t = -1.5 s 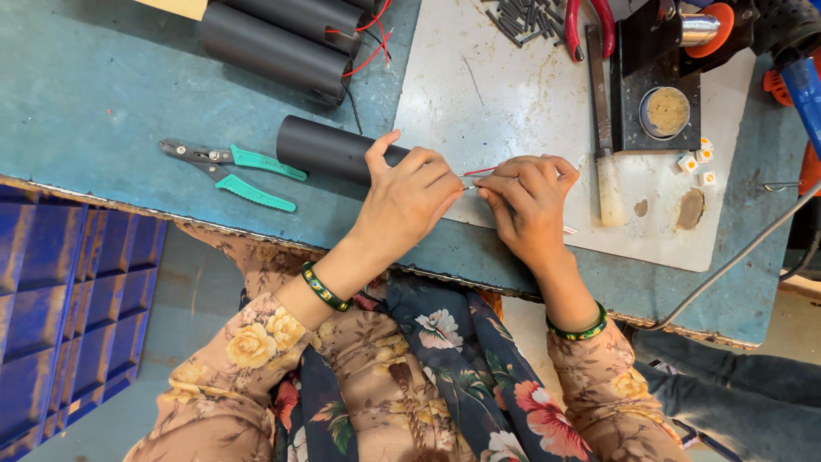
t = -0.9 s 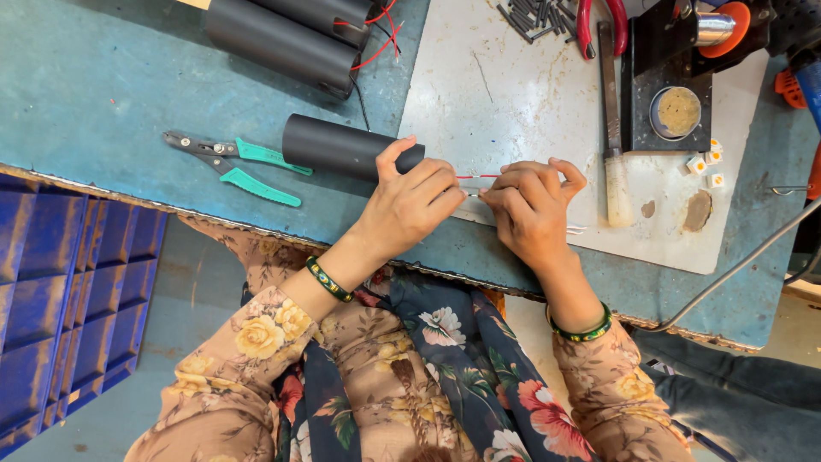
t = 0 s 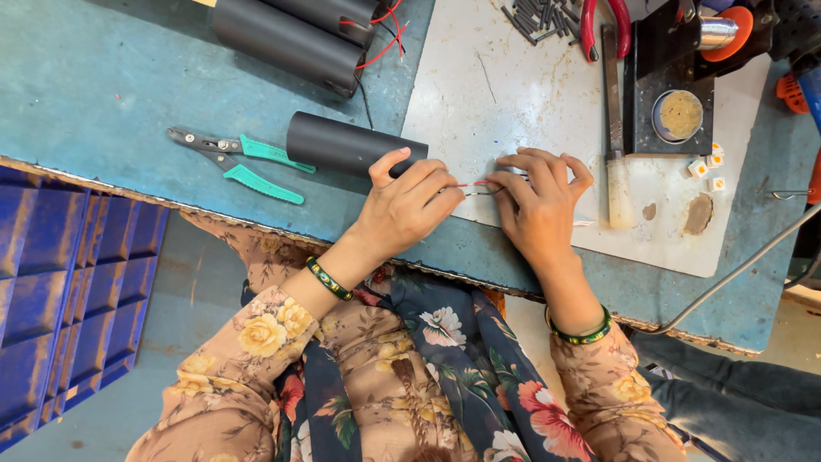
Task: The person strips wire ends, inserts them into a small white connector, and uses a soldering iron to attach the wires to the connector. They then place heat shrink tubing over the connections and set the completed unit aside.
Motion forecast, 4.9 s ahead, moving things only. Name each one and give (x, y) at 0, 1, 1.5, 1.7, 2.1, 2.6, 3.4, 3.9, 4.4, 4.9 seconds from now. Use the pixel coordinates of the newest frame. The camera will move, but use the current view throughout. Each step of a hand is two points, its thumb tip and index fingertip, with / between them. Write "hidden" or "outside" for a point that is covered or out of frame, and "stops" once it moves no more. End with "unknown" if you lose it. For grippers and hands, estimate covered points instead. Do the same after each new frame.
black cylindrical tube with wires: (355, 148) (354, 147) (358, 147) (362, 144) (357, 148) (378, 190) outside outside outside outside
small white connector module with wires: hidden (523, 240) (528, 204) (532, 203) (542, 195) (473, 189) outside outside outside outside
left hand: (455, 195)/(459, 194) (462, 196)/(453, 192) (458, 197)/(464, 165) (421, 203)/(420, 132) (394, 185)/(400, 127) (408, 217)/(392, 142) outside outside outside (19, 44)/outside
right hand: (495, 186)/(493, 177) (491, 209)/(489, 217) (528, 197)/(540, 165) (528, 221)/(550, 185) (529, 206)/(549, 179) (480, 197)/(474, 176) (426, 217)/(422, 200) (426, 213)/(425, 198) (430, 222)/(429, 209) outside/(222, 457)

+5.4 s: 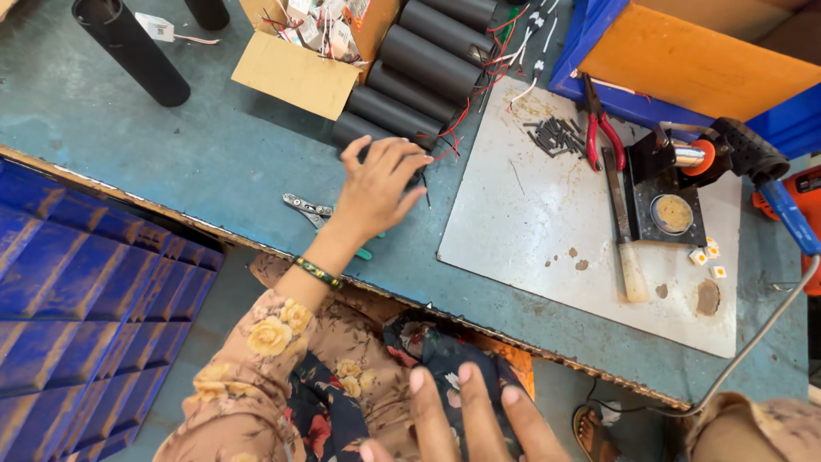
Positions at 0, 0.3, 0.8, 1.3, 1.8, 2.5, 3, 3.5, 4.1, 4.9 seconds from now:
black cylindrical tube with wires: (375, 144) (375, 144) (380, 151) (380, 151) (382, 149) (378, 149) (412, 195) stops
short black heat shrink sleeve: hidden hidden hidden hidden hidden (556, 201) (525, 240) (514, 239) (506, 237) (488, 242)
left hand: (419, 191)/(426, 161) (422, 199)/(433, 160) (418, 191)/(437, 162) (431, 185)/(428, 183) (435, 188)/(429, 188) (445, 178)/(440, 176) (483, 229)/(480, 225) (482, 234)/(481, 229) (478, 234)/(479, 230) (474, 238)/(475, 230)
right hand: (398, 461)/(374, 425) (477, 413)/(452, 382) (547, 169)/(554, 163) (552, 158)/(555, 159) (557, 166)/(554, 160) (561, 204)/(555, 190) (528, 244)/(531, 234) (521, 245)/(523, 238) (515, 246)/(518, 239) (498, 251)/(501, 245)

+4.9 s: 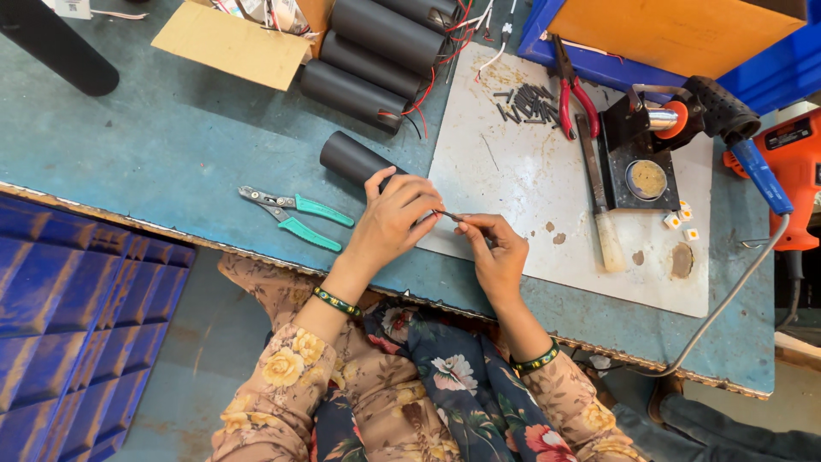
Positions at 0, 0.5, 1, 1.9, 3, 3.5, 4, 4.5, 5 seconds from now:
short black heat shrink sleeve: hidden hidden hidden (465, 194) (466, 204) (460, 206) (446, 213) stops
right hand: (464, 225)/(466, 218) (461, 225)/(466, 219) (529, 156)/(529, 143) (472, 196)/(474, 184) (469, 209)/(472, 199) (469, 206)/(476, 201) (454, 216)/(459, 211) (451, 211)/(453, 198) (455, 210)/(456, 205)

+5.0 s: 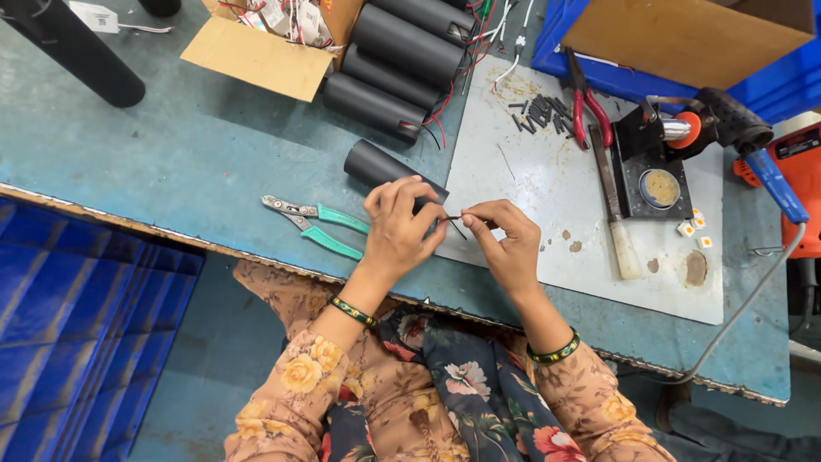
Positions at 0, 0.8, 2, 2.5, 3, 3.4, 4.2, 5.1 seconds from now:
small white connector module with wires: hidden hidden outside (463, 96) (515, 240) (533, 258) hidden (526, 240)
left hand: (444, 220)/(441, 216) (438, 218)/(445, 216) (440, 225)/(449, 221) (437, 226)/(442, 221) (445, 238)/(449, 233) (442, 239)/(455, 232) (464, 259)/(464, 239) (469, 259)/(459, 258)
right hand: (466, 216)/(467, 211) (471, 201)/(473, 199) outside (472, 111)/(459, 83) (525, 247)/(509, 227) (533, 278)/(520, 252) (487, 261)/(492, 258) (488, 262)/(494, 262)

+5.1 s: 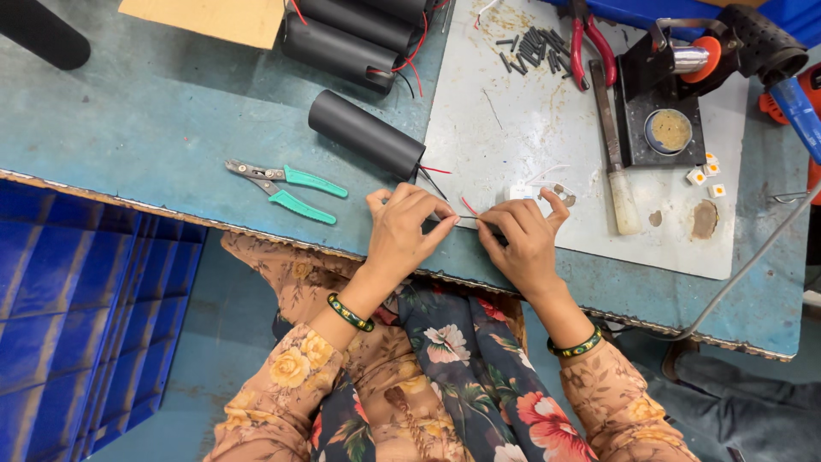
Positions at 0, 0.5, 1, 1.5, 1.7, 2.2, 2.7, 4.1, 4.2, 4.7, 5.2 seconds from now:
small white connector module with wires: (520, 195) (532, 201) (533, 199) (536, 201) (539, 202) (542, 203) (548, 203) (565, 215) stops
left hand: (455, 219)/(443, 219) (441, 213)/(439, 204) (473, 208)/(473, 204) (475, 219)/(478, 209) (471, 211)/(471, 200) (476, 218)/(474, 207) (473, 223)/(471, 219) (437, 203)/(440, 194) (437, 205)/(439, 196) stops
right hand: (478, 220)/(483, 221) (493, 228)/(496, 228) (493, 231)/(498, 217) (492, 227)/(495, 223) (495, 227)/(498, 226) (498, 225)/(499, 223) (503, 226)/(503, 221) (642, 165)/(716, 137) (646, 157)/(723, 127) (656, 140)/(727, 108) (658, 141)/(719, 106)

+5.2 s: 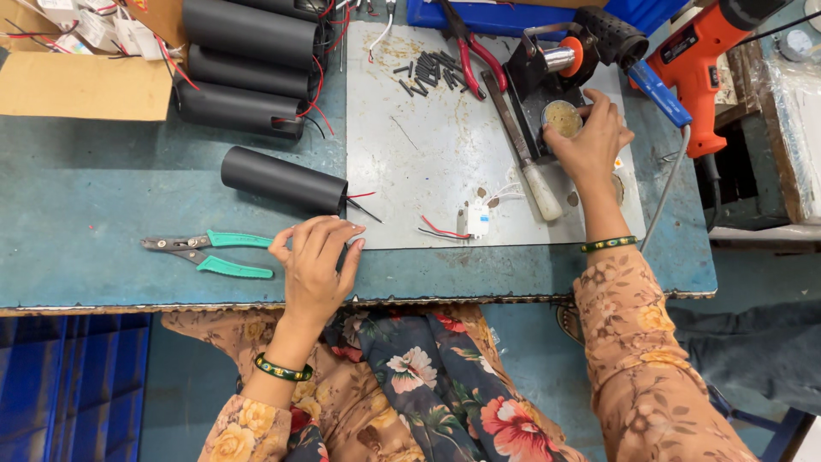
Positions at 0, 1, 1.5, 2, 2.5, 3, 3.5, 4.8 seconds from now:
small white connector module with wires: (477, 219) (477, 219) hidden hidden hidden hidden (471, 206) (461, 210)
small round blue tin of yellow flux: (563, 121) (571, 127) (468, 189) (419, 229) (406, 240) (383, 238) (385, 235) (408, 241)
left hand: (360, 240)/(358, 231) (361, 247)/(359, 234) (402, 229)/(428, 213) (380, 230)/(415, 221) (363, 240)/(395, 219) (377, 254)/(371, 217) (376, 249)/(372, 213) (403, 255)/(403, 217)
right hand: (549, 129)/(588, 91) (559, 146)/(591, 96) (492, 203)/(470, 159) (437, 255)/(434, 179) (440, 240)/(431, 185) (424, 231)/(421, 219) (429, 236)/(425, 222) (435, 242)/(436, 232)

